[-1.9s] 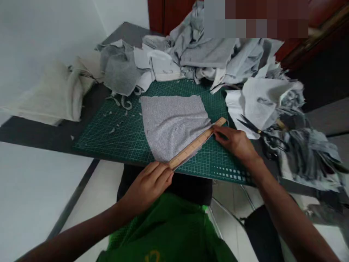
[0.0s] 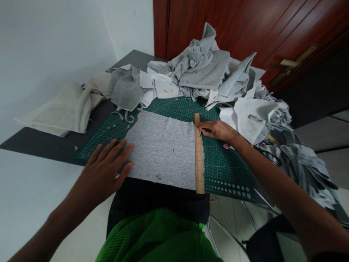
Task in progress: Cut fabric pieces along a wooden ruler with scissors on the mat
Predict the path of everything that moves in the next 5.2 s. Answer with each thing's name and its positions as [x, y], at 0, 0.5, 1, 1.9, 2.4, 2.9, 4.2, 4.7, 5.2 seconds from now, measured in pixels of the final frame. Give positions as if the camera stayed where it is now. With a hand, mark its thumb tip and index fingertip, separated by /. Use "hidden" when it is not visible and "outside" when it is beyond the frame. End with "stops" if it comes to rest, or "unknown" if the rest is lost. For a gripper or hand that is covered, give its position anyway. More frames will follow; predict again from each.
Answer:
black tailor scissors: [257, 148] [257, 148] [257, 148] [257, 148] [257, 148] [254, 146] [261, 210] [233, 215] [238, 225]
left hand: [128, 163]/[134, 147] [178, 190]/[187, 180] [196, 189]/[200, 188] [197, 187]/[199, 187] [196, 188]/[200, 187] [198, 194]/[199, 189] [193, 186]/[196, 187] [201, 193]/[203, 186] [206, 185]/[204, 195]
right hand: [202, 131]/[197, 133] [202, 132]/[197, 134] [206, 172]/[199, 166] [209, 175]/[202, 172] [208, 175]/[201, 171] [265, 162]/[262, 154] [247, 229]/[245, 229] [224, 239]/[218, 232] [228, 250]/[224, 244]

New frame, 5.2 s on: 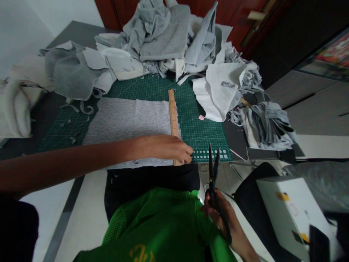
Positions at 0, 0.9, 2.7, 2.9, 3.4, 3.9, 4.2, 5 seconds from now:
black tailor scissors: [212, 183] [202, 180] hidden [189, 193] [211, 181] [210, 182] [208, 185] [197, 191]
left hand: [184, 159]/[184, 168] [178, 169]/[181, 165] [176, 167]/[179, 166] [181, 168]/[178, 167] [185, 158]/[182, 165] [183, 156]/[182, 162] [186, 158]/[183, 161] [181, 156]/[182, 162]
right hand: [207, 205]/[205, 202] [198, 196]/[198, 197] unknown

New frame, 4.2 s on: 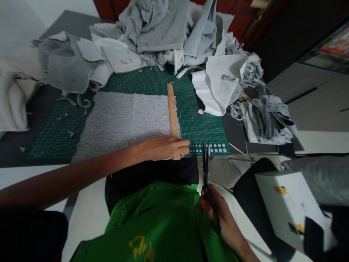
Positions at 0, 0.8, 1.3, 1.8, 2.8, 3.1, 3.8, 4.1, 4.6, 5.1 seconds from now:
gray knit fabric piece: [130, 126] [130, 127] [129, 127] [129, 128] [129, 128] [128, 128] [130, 134] [130, 134] [128, 125] [127, 126]
black tailor scissors: [206, 177] [196, 182] [198, 182] [197, 180] [200, 179] [200, 183] [206, 181] [207, 187] [202, 185] [198, 177]
left hand: [184, 152]/[181, 155] [179, 150]/[181, 156] [180, 150]/[180, 156] [181, 149]/[181, 157] [184, 149]/[182, 156] [185, 145]/[181, 150] [163, 109]/[165, 115] [181, 152]/[180, 155] [184, 150]/[180, 155] [184, 150]/[180, 155]
right hand: [200, 199]/[201, 197] [197, 206]/[202, 206] [202, 207]/[206, 207] [201, 205]/[205, 204] [206, 206]/[208, 205] [203, 206]/[210, 209] [204, 204]/[213, 208] [207, 211]/[215, 218] [202, 210]/[211, 214] [200, 201]/[206, 203]

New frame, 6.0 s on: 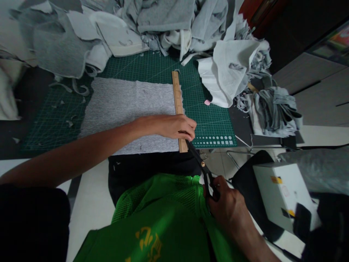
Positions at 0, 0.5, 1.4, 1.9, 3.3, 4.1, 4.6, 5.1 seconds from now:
black tailor scissors: [203, 165] [206, 168] [202, 160] [202, 159] [201, 153] [200, 152] [200, 151] [191, 136]
left hand: [192, 141]/[189, 145] [193, 136]/[190, 140] [194, 139]/[193, 142] [194, 138]/[193, 140] [198, 133]/[197, 135] [200, 131]/[198, 133] [201, 123]/[199, 128] [214, 138]/[216, 144]
right hand: [209, 189]/[209, 188] [211, 189]/[213, 192] [205, 180]/[210, 182] [208, 183]/[210, 182] [202, 174]/[207, 175] [204, 174]/[207, 174] [203, 171]/[207, 171] [204, 174]/[207, 173]

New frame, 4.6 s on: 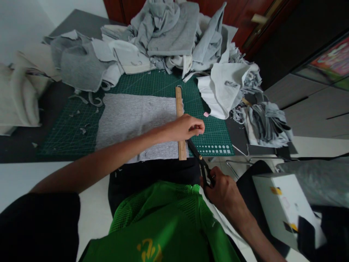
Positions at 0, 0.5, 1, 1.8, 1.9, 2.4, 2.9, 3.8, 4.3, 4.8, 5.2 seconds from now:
gray knit fabric piece: [140, 127] [138, 127] [138, 127] [141, 132] stops
black tailor scissors: [201, 159] [192, 144] [206, 165] [206, 170] [206, 169] [206, 167] [208, 170] [199, 157] [198, 154] stops
left hand: [201, 132]/[199, 137] [213, 147]/[215, 152] [162, 115]/[176, 112] [188, 136]/[188, 138] [190, 137]/[188, 139] [189, 138]/[187, 140] [186, 141]/[186, 141] [196, 138]/[192, 140] [196, 140]/[192, 140] [198, 137]/[193, 138] [200, 132]/[195, 132]
right hand: [204, 178]/[208, 179] [205, 181]/[208, 180] [208, 182]/[214, 186] [209, 189]/[216, 198] [209, 189]/[216, 198] [209, 187]/[216, 195] [212, 191]/[218, 200] [198, 174]/[206, 183] [197, 172]/[203, 180] stops

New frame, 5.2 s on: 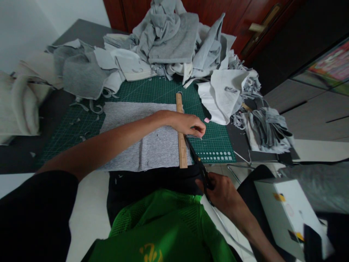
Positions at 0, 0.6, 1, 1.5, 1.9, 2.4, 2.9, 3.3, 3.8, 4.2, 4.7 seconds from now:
black tailor scissors: [200, 161] [199, 157] [197, 155] [197, 155] [196, 155] [197, 155] [195, 150] [195, 149] [196, 148] [195, 148] [193, 143]
left hand: [202, 139]/[196, 139] [204, 139]/[198, 140] [204, 138]/[198, 140] [205, 137]/[200, 138] [206, 131]/[202, 132] [207, 123]/[202, 126] [209, 125]/[204, 127] [209, 123]/[206, 126] [206, 114]/[205, 118] [207, 111]/[205, 115] [209, 111]/[206, 115]
right hand: [198, 180]/[206, 189] [196, 175]/[206, 184] [192, 172]/[201, 180] [195, 171]/[201, 179] [194, 171]/[202, 180] [193, 171]/[202, 179] [192, 164]/[200, 173] [194, 164]/[202, 174] [193, 164]/[202, 174] [193, 164]/[201, 173] [189, 158]/[197, 167]

